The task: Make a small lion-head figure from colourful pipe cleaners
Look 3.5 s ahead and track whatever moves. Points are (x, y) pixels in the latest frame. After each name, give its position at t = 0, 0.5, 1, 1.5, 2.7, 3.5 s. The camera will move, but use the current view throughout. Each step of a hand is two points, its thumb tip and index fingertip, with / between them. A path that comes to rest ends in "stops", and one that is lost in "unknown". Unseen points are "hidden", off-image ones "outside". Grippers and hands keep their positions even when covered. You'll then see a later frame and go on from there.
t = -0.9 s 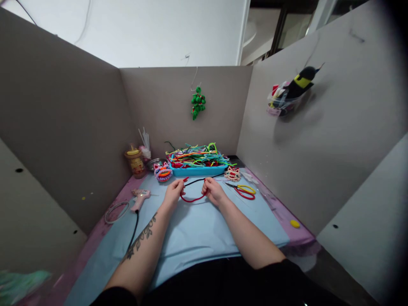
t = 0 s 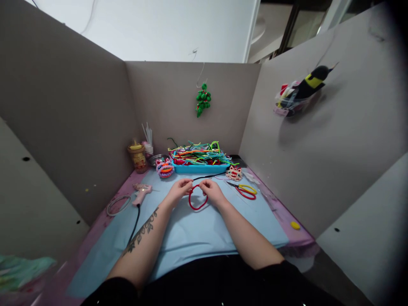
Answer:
red pipe cleaner: (198, 198) (195, 190) (194, 196) stops
left hand: (194, 183)/(194, 183) (193, 184)/(190, 186) (199, 191)/(197, 193) (195, 185)/(193, 192) (192, 184)/(190, 185) (193, 185)/(191, 186)
right hand: (198, 185)/(199, 188) (200, 183)/(203, 180) (196, 188)/(196, 190) (195, 189)/(194, 188) (234, 168)/(235, 168) (235, 168)/(234, 168)

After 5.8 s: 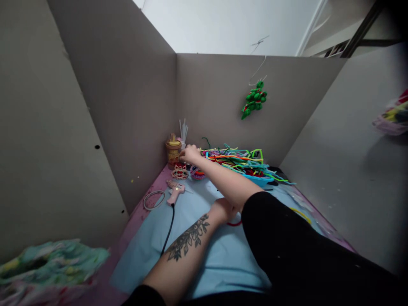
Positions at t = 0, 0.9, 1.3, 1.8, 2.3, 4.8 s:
red pipe cleaner: (235, 223) (239, 209) (236, 210) (239, 205) (238, 207) (233, 208)
cream and red lion-head figure: (180, 172) (180, 171) (180, 171) (178, 171) (182, 170) (189, 173)
left hand: (238, 208)/(241, 207) (199, 167)/(199, 163) (180, 164)/(182, 162) (180, 164)/(180, 164) (184, 158)/(184, 158) (228, 192)/(229, 192)
right hand: (180, 158)/(181, 156) (242, 197)/(239, 198) (239, 200)/(236, 200) (244, 197)/(240, 197) (243, 197)/(239, 198) (233, 191)/(230, 191)

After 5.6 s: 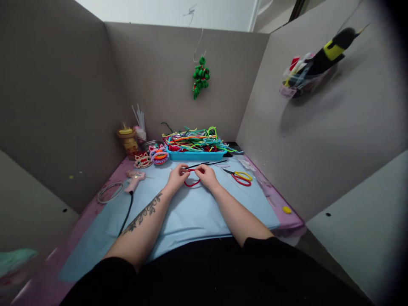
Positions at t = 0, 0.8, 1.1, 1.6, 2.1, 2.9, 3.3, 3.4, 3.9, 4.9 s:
red pipe cleaner: (192, 178) (186, 170) (187, 170) (191, 176) (193, 172) (192, 177) (192, 178) (192, 178) (197, 173) (195, 169)
left hand: (190, 173)/(189, 168) (179, 166)/(179, 169) (179, 166)/(180, 169) (187, 170)/(187, 171) (185, 169)/(187, 168) (185, 170)/(187, 170) (186, 171)/(188, 172) (187, 171)/(189, 173) (185, 166)/(187, 166) (189, 167)/(190, 170)
right hand: (196, 171)/(195, 172) (189, 171)/(189, 172) (191, 171)/(194, 173) (192, 168)/(193, 171) (201, 161)/(197, 164) (197, 167)/(199, 168) (195, 171)/(196, 171) (195, 171)/(196, 171) (201, 164)/(202, 166) (201, 163)/(203, 166)

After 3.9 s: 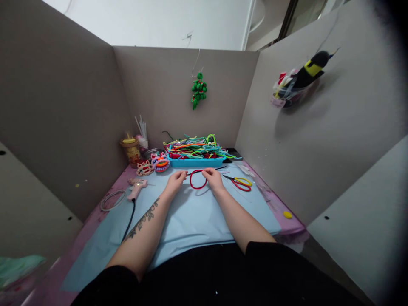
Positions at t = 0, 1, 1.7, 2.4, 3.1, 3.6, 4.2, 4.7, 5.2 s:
red pipe cleaner: (198, 179) (196, 176) (191, 189) (192, 185) (192, 188) stops
left hand: (187, 172)/(188, 172) (190, 174)/(191, 176) (192, 180)/(193, 180) (188, 177)/(190, 176) (191, 180)/(192, 179) (190, 177)/(191, 180) (191, 178)/(191, 180) (190, 178)/(187, 185) (191, 181)/(191, 172)
right hand: (202, 171)/(203, 172) (202, 170)/(203, 172) (191, 180)/(192, 180) (195, 177)/(196, 175) (194, 179)/(195, 180) (195, 178)/(194, 179) (196, 176)/(196, 179) (193, 180)/(192, 182) (196, 178)/(195, 180)

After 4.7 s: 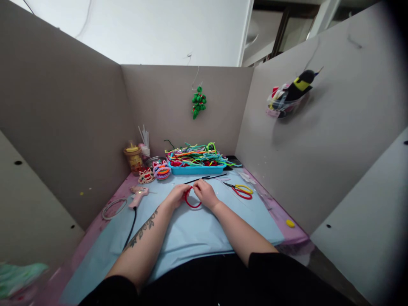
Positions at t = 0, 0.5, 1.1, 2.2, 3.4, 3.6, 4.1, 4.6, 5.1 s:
left hand: (191, 186)/(188, 193) (192, 189)/(192, 180) (194, 187)/(188, 182) (193, 186)/(193, 187) (194, 185)/(192, 190) (192, 185)/(192, 190) (194, 187)/(193, 190) (191, 185)/(190, 188) (193, 184)/(192, 186)

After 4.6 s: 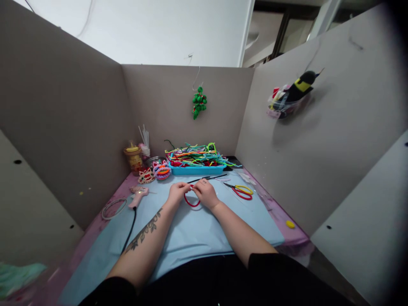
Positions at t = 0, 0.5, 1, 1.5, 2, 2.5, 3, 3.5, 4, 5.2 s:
red pipe cleaner: (192, 197) (192, 194) (193, 196) (193, 191) (194, 188) (193, 188) (193, 191) (192, 195) (193, 196) (195, 189)
right hand: (192, 188)/(192, 192) (196, 183)/(195, 184) (194, 189)/(196, 192) (195, 185)/(196, 184) (193, 186)/(194, 189) (195, 184)/(195, 187) (195, 186)/(195, 185) (198, 187)/(194, 187) (194, 191)/(196, 190) (195, 183)/(195, 186)

